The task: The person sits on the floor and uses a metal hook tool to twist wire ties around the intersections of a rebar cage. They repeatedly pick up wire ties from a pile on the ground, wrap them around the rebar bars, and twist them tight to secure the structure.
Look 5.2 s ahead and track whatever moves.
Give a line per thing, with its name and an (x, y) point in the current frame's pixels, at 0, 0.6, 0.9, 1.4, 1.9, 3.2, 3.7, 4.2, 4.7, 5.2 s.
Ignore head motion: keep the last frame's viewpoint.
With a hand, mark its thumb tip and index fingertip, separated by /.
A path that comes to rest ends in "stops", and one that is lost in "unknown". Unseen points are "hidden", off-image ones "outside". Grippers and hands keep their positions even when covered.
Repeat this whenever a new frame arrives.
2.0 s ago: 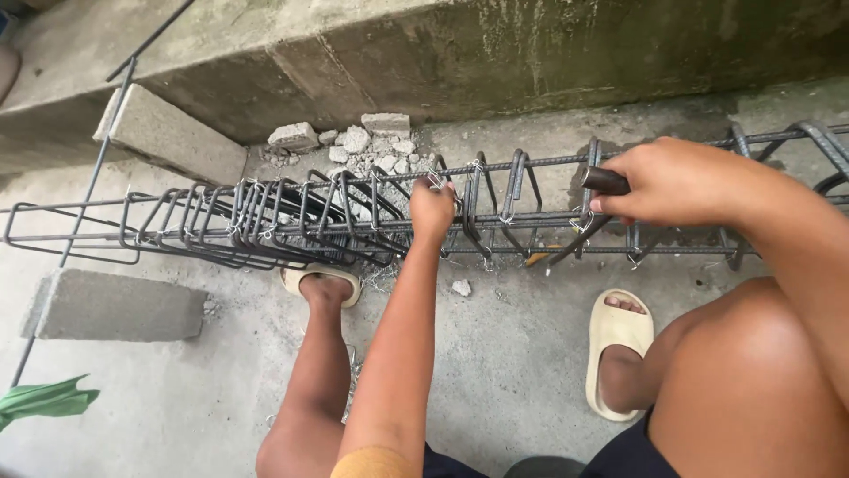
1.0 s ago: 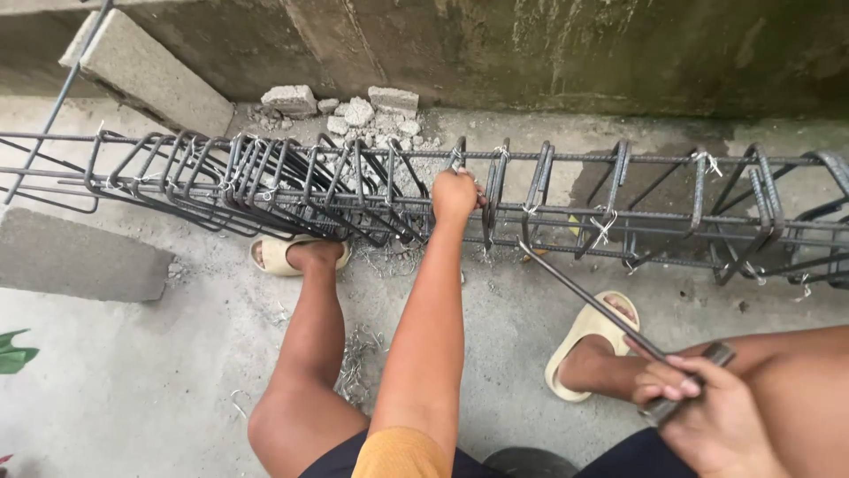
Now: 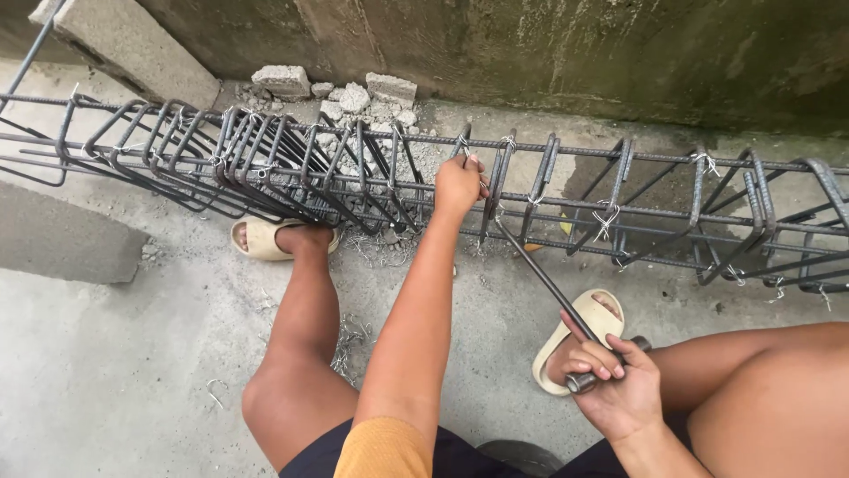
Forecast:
metal hook tool with T-handle: (565, 305) (560, 299) (559, 299) (553, 289) (564, 251) (575, 227) (575, 227) (571, 196) (534, 167) (588, 148)
looped silver wire tie: (495, 211) (495, 211) (495, 211) (474, 206) (476, 206) (494, 184) (500, 190) (488, 189) (478, 182) (501, 196)
left hand: (471, 159)/(481, 173) (466, 198)/(474, 192) (475, 220)/(478, 204) (481, 227)/(479, 207) (486, 227)/(486, 205) (513, 159)/(518, 141) (510, 158)/(513, 138) (510, 158)/(516, 137) (511, 155)/(514, 137) (494, 209)/(496, 175)
right hand: (610, 340)/(565, 315) (616, 347)/(563, 314) (611, 346)/(561, 314) (595, 335)/(553, 303) (602, 298)/(576, 256) (609, 269)/(589, 238) (615, 265)/(594, 228) (646, 211)/(598, 199) (602, 163)/(568, 145) (661, 124)/(657, 101)

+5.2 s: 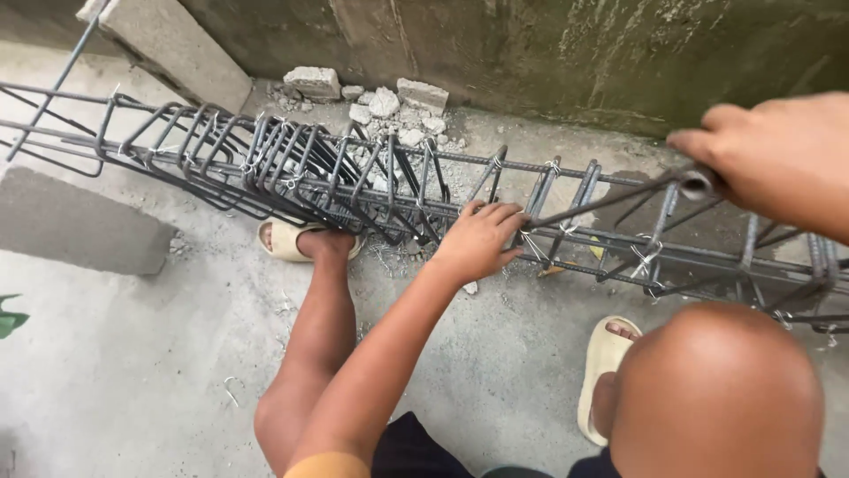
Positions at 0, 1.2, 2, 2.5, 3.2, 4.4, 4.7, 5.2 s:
metal hook tool with T-handle: (624, 197) (593, 168) (514, 148) (440, 250) (548, 322) (680, 210) (648, 145) (616, 152)
looped silver wire tie: (529, 238) (536, 237) (532, 240) (529, 239) (546, 232) (539, 220) (545, 223) (559, 242)
left hand: (519, 245)/(524, 211) (544, 242)/(519, 225) (469, 366)/(458, 353) (470, 370)/(453, 361) (486, 395)/(457, 400) (471, 375)/(456, 370) (472, 372)/(456, 369) (485, 341)/(478, 325)
right hand: (704, 182)/(702, 158) (692, 54)/(690, 68) (483, 63)/(471, 75) (363, 261)/(386, 262) (547, 392)/(548, 371) (780, 220)/(765, 179) (715, 111)/(698, 84) (639, 56)/(636, 67)

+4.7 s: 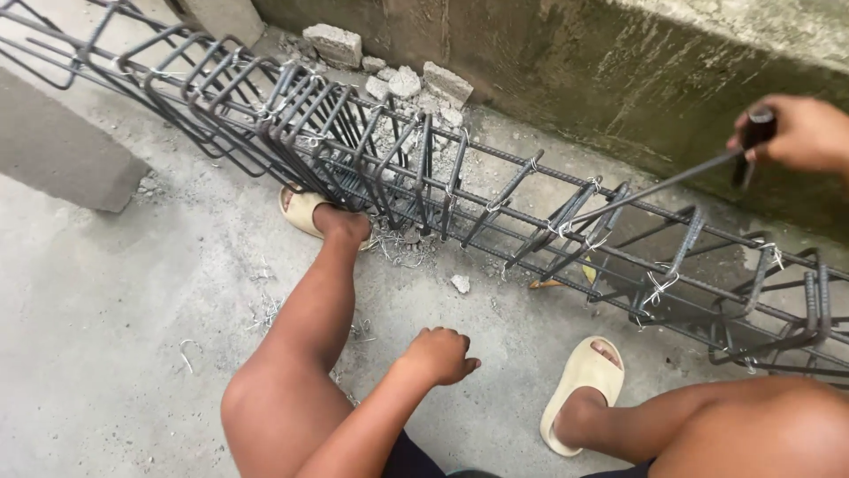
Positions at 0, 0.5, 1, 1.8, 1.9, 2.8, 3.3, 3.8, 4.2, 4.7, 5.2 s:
metal hook tool with T-handle: (683, 177) (651, 176) (623, 172) (595, 134) (563, 130) (476, 196) (502, 292) (591, 302) (579, 315) (520, 296) (502, 305)
looped silver wire tie: (564, 231) (575, 250) (576, 249) (571, 238) (571, 231) (573, 214) (585, 232) (551, 234) (567, 242) (586, 250) (552, 221)
left hand: (474, 363)/(455, 358) (496, 335)/(488, 318) (561, 269)/(553, 239) (560, 258)/(552, 252) (559, 258)/(552, 253) (440, 208)/(444, 204) (334, 177)/(351, 169) (508, 343)/(511, 342) (509, 355)/(502, 354) (470, 301)/(492, 304) (474, 312)/(498, 321)
right hand: (757, 158)/(747, 128) (698, 88)/(692, 99) (668, 79)/(657, 97) (596, 42)/(589, 56) (538, 40)/(531, 58) (391, 190)/(405, 204) (430, 364)/(465, 359) (580, 378)/(598, 366) (550, 403)/(569, 392) (457, 346)/(463, 352) (510, 273)/(517, 266)

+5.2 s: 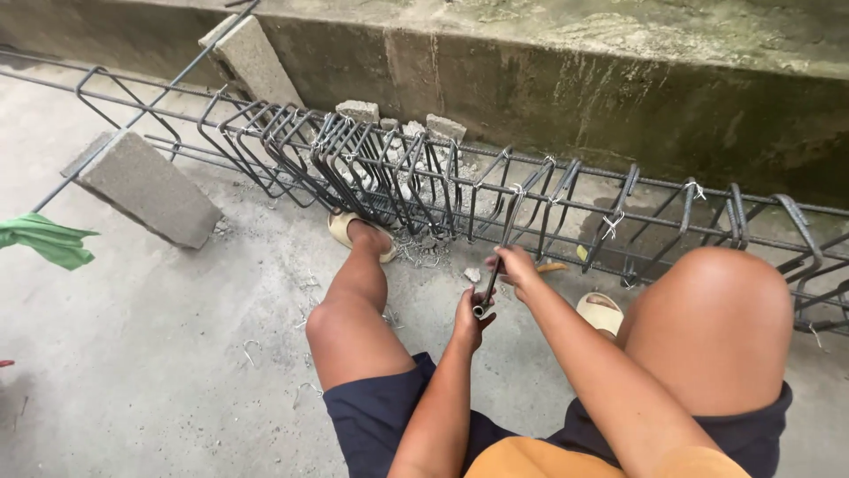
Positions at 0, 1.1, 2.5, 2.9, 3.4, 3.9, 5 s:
metal hook tool with T-handle: (494, 275) (486, 305) (578, 167) (529, 197) (526, 254) (549, 190) (569, 138)
left hand: (471, 282)/(492, 290) (498, 335)/(488, 331) (494, 341)/(488, 353) (495, 345)/(489, 359) (498, 343)/(489, 354) (497, 329)/(493, 334) (512, 221)/(504, 224)
right hand: (495, 245)/(502, 243) (482, 310)/(487, 320) (543, 193)/(539, 198) (528, 215)/(530, 230) (527, 251)/(528, 272) (556, 218)/(553, 206) (555, 152)/(562, 156)

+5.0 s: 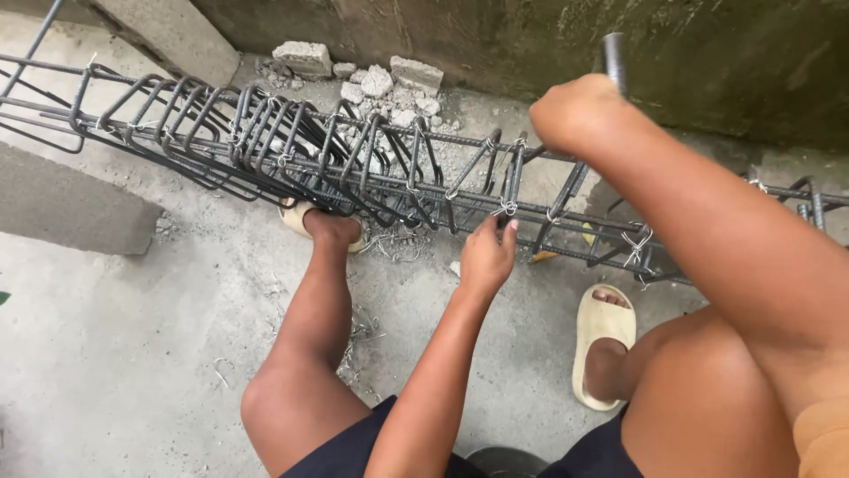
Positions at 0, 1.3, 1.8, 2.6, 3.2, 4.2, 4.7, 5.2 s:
metal hook tool with T-handle: (590, 113) (599, 173) (584, 157) (568, 184) (592, 187) (523, 278) (469, 309) (571, 323)
left hand: (511, 226)/(501, 227) (519, 222)/(505, 233) (526, 217)/(509, 225) (531, 212)/(515, 222) (532, 217)/(518, 227) (506, 281)/(534, 290) (449, 276)/(481, 304) (531, 391)/(556, 390)
right hand: (569, 135)/(579, 138) (605, 179)/(607, 200) (593, 187)/(581, 211) (577, 199)/(585, 221) (593, 192)/(609, 212) (575, 279)/(564, 258) unknown

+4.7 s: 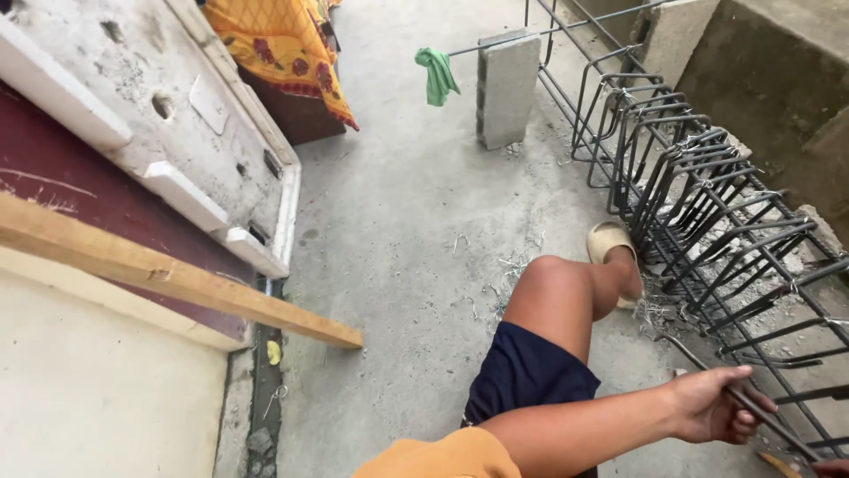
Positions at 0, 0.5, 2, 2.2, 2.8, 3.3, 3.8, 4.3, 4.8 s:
metal hook tool with T-handle: (746, 401) outside outside outside outside outside outside outside (837, 443)
bent silver wire tie: hidden hidden hidden (668, 347) (703, 370) outside outside outside outside
left hand: (753, 366)/(774, 409) outside (667, 346)/(661, 346) (667, 354)/(658, 355) (696, 363)/(692, 363) outside outside outside/(832, 389) (831, 420)/(816, 414)

